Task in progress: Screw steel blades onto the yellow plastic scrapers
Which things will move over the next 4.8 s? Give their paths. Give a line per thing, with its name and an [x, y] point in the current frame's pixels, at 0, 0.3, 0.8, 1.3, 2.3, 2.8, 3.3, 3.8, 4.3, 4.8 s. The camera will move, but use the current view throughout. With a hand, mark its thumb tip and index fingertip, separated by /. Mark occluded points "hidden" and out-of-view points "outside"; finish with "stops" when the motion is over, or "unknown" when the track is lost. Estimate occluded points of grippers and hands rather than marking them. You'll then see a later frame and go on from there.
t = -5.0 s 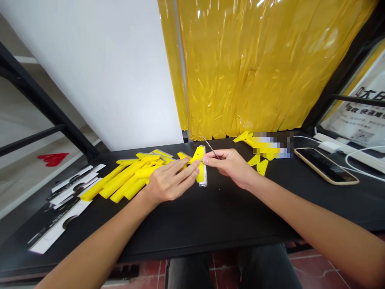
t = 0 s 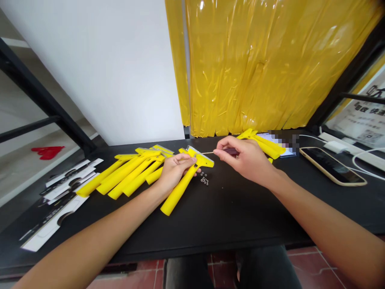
yellow plastic scraper with steel blade: [184, 181] [184, 182] [184, 182] [179, 169] [184, 163] stops
left hand: [199, 160]/[194, 160] [200, 159]/[194, 160] [200, 160]/[193, 161] [193, 147]/[188, 147] [197, 154]/[195, 149] stops
right hand: [217, 152]/[220, 154] [216, 154]/[219, 155] [215, 159]/[217, 159] [220, 149]/[220, 146] [219, 155]/[222, 152] [219, 156]/[221, 157] [220, 155]/[222, 159] [222, 152]/[223, 161] [222, 152]/[222, 159] [221, 153]/[219, 159]

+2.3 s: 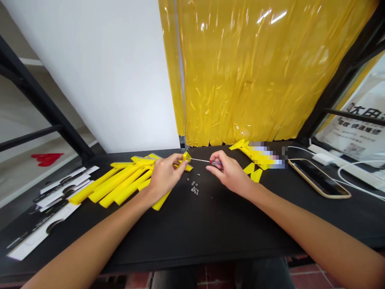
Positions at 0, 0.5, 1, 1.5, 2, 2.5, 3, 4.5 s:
right hand: [209, 166]/[212, 163] [208, 167]/[211, 167] [210, 166]/[212, 170] [211, 163]/[212, 172] [211, 163]/[211, 170] [210, 164]/[209, 169] [210, 164]/[209, 169] [208, 165]/[212, 174]

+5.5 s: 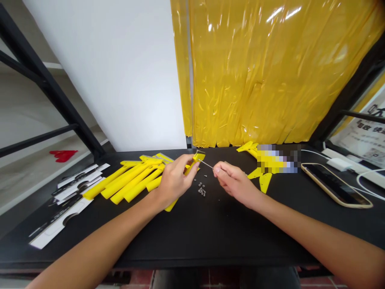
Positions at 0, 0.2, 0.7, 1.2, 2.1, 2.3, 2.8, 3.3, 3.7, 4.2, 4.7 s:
yellow plastic scraper with steel blade: [186, 172] [186, 171] [192, 158] [209, 171] [214, 177] [200, 178] [172, 186] [172, 186] [172, 187] [181, 192] [180, 195]
small screwdriver: [214, 169] [212, 168] [218, 162] [228, 154] [227, 156] [219, 161] [210, 175] [208, 174] [217, 160] [215, 165] [209, 167]
left hand: [197, 165]/[197, 160] [196, 165]/[197, 158] [191, 163]/[200, 163] [205, 182]/[213, 182] [205, 183]/[218, 166] [205, 177]/[212, 167] [199, 176]/[192, 185] [195, 174]/[193, 182] [194, 172]/[192, 178] [201, 170]/[199, 177] [201, 176]/[198, 182]
right hand: [215, 168]/[218, 178] [214, 170]/[219, 178] [218, 165]/[225, 172] [219, 163]/[221, 167] [217, 164]/[219, 169] [218, 160]/[210, 162] [208, 178]/[205, 176] [206, 178]/[204, 178] [206, 168]/[208, 169] [204, 171]/[207, 174] [203, 174]/[208, 173]

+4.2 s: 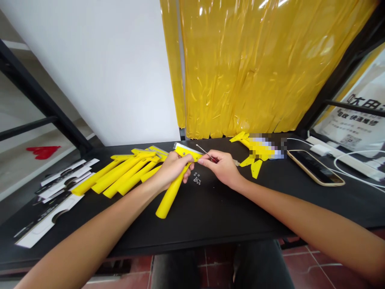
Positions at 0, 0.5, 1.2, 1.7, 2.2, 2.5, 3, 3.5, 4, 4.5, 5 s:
yellow plastic scraper with steel blade: [176, 182] [175, 185] [176, 186] [177, 188] [176, 184] [175, 182] [184, 162] [192, 157] [170, 169] [176, 171] [185, 185]
small screwdriver: [209, 155] [204, 157] [204, 160] [206, 159] [207, 157] [208, 160] [210, 154] [212, 150] [207, 171] [202, 172] [211, 161]
left hand: [196, 160]/[194, 167] [195, 166]/[193, 172] [195, 166]/[194, 173] [198, 167]/[195, 175] [201, 167]/[194, 174] [203, 168]/[193, 176] [200, 162]/[186, 143] [196, 161]/[202, 158] [182, 150]/[180, 149] [192, 155]/[190, 151] [208, 168]/[210, 162]
right hand: [199, 160]/[201, 163] [198, 163]/[203, 163] [201, 164]/[202, 165] [201, 164]/[202, 165] [200, 164]/[204, 159] [201, 164]/[203, 166] [204, 160]/[211, 163] [208, 156]/[218, 160] [201, 176]/[201, 174] [201, 174]/[200, 174] [208, 163]/[203, 161]

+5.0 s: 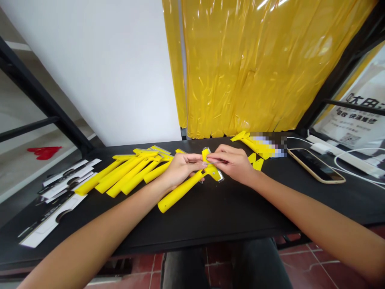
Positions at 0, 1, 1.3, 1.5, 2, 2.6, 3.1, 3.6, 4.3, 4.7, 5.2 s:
yellow plastic scraper with steel blade: [188, 184] [187, 189] [187, 189] [187, 189] [188, 190] [187, 188] [188, 185] [184, 171] [193, 156] [189, 161] [188, 174]
small screwdriver: [214, 160] [210, 163] [210, 169] [209, 164] [212, 164] [210, 159] [219, 146] [229, 137] [218, 149] [217, 150] [217, 147]
left hand: [211, 167]/[212, 161] [209, 168]/[206, 167] [211, 167]/[207, 167] [210, 169]/[207, 169] [209, 169]/[208, 166] [209, 165]/[207, 165] [207, 163]/[205, 165] [200, 154]/[197, 152] [199, 163]/[209, 160] [199, 158]/[188, 167] [209, 159]/[208, 161]
right hand: [211, 161]/[206, 160] [209, 164]/[206, 163] [211, 166]/[205, 164] [209, 165]/[206, 164] [209, 164]/[209, 163] [208, 163]/[207, 159] [221, 145]/[221, 138] [220, 142]/[222, 149] [210, 160]/[218, 164] [212, 158]/[218, 162] [212, 155]/[218, 159]

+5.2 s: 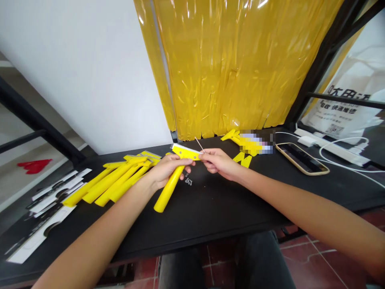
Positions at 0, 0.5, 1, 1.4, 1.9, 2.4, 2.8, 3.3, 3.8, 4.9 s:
yellow plastic scraper with steel blade: [174, 177] [172, 177] [163, 171] [164, 174] [164, 175] [164, 175] [164, 175] [164, 178] [165, 180] [160, 175]
small screwdriver: [202, 149] [203, 139] [198, 148] [198, 152] [195, 154] [195, 155] [195, 154] [200, 155] [201, 153] [198, 155]
left hand: [194, 161]/[194, 163] [188, 157]/[188, 159] [179, 151]/[177, 156] [180, 153]/[178, 158] [180, 153]/[178, 159] [180, 153]/[179, 158] [180, 153]/[178, 158] [182, 157]/[181, 162] [182, 159]/[183, 162] [177, 157]/[170, 166]
right hand: [197, 157]/[203, 160] [204, 148]/[199, 146] [202, 153]/[195, 148] [201, 155]/[195, 153] [197, 155]/[193, 158] [196, 155]/[192, 160] [196, 155]/[193, 160] [198, 158]/[203, 157] [202, 153]/[203, 152] [200, 157]/[202, 160]

